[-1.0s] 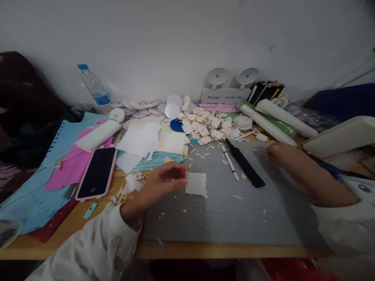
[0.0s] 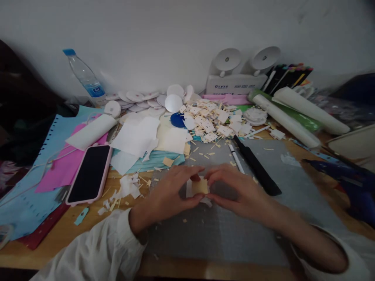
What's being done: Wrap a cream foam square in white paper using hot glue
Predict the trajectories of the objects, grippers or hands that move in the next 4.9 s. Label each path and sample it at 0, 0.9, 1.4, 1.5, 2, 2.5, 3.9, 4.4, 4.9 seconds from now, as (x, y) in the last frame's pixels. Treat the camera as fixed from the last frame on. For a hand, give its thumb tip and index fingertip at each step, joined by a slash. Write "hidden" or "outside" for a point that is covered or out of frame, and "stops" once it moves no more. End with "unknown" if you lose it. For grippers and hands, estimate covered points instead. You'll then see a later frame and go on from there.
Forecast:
blue hot glue gun: (350, 180) (350, 180) (350, 180) (350, 180) (350, 180) (350, 180) (350, 180) (346, 167) (334, 134)
left hand: (201, 196)/(205, 170) (184, 198)/(195, 189) (185, 198)/(194, 188) (185, 199)/(195, 187) (190, 204)/(197, 189) (191, 196)/(196, 179) (191, 187)/(192, 177) (192, 197)/(200, 188) (199, 208)/(203, 198)
right hand: (209, 195)/(209, 187) (211, 192)/(206, 188) (210, 192)/(203, 189) (209, 192)/(202, 189) (210, 191)/(204, 186) (210, 180)/(209, 182) unknown

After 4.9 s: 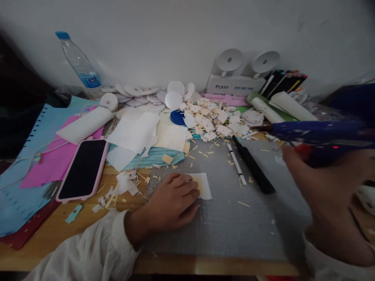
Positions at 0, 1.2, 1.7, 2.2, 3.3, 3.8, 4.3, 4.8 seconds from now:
cream foam square: (199, 186) (199, 185) (199, 185) (200, 185) (199, 186) (198, 187) (208, 176) (197, 175)
small torn white paper: (200, 186) (200, 184) (200, 184) (200, 185) (201, 185) (199, 188) (209, 177) (197, 175)
blue hot glue gun: (328, 137) (240, 179) (238, 175) (238, 175) (283, 164) (296, 168) (315, 174) (315, 174)
left hand: (198, 206)/(202, 196) (197, 204)/(202, 194) (196, 203)/(202, 193) (197, 204)/(202, 194) (197, 202)/(202, 194) (190, 178)/(192, 180) (194, 172)/(193, 174) (183, 174)/(180, 166)
right hand: (284, 147)/(303, 153) (237, 174)/(237, 170) (234, 171)/(236, 168) (235, 172)/(238, 166) (265, 167)/(275, 172) unknown

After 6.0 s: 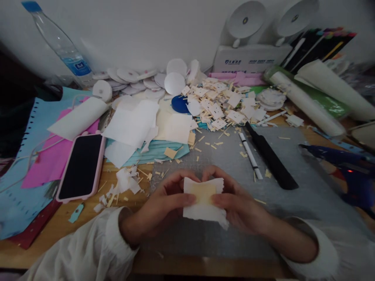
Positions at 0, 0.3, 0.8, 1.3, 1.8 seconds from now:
cream foam square: (204, 194) (205, 200) (207, 205) (203, 203) (199, 201)
small torn white paper: (204, 201) (206, 207) (208, 211) (202, 206) (198, 204)
left hand: (198, 200)/(196, 185) (200, 203)/(198, 191) (202, 205)/(189, 197) (201, 192)/(196, 193) (199, 193)/(196, 198)
right hand: (212, 199)/(208, 184) (214, 204)/(211, 189) (214, 208)/(221, 198) (203, 208)/(224, 198) (204, 195)/(210, 200)

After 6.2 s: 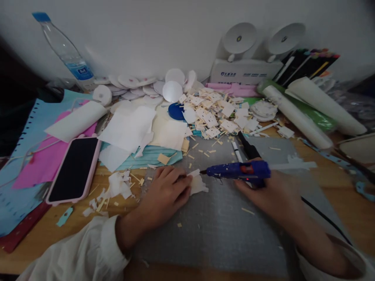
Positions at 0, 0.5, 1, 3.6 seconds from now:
cream foam square: (193, 183) (193, 184) (193, 184) (197, 198)
small torn white paper: (196, 183) (196, 184) (196, 184) (198, 200)
blue hot glue gun: (243, 171) (236, 173) (234, 173) (345, 195)
left hand: (189, 187)/(193, 182) (190, 188)/(194, 182) (190, 188)/(193, 182) (190, 198)/(193, 199)
right hand: (238, 175)/(243, 168) (232, 175)/(236, 167) (232, 176)/(236, 167) (253, 198)/(245, 182)

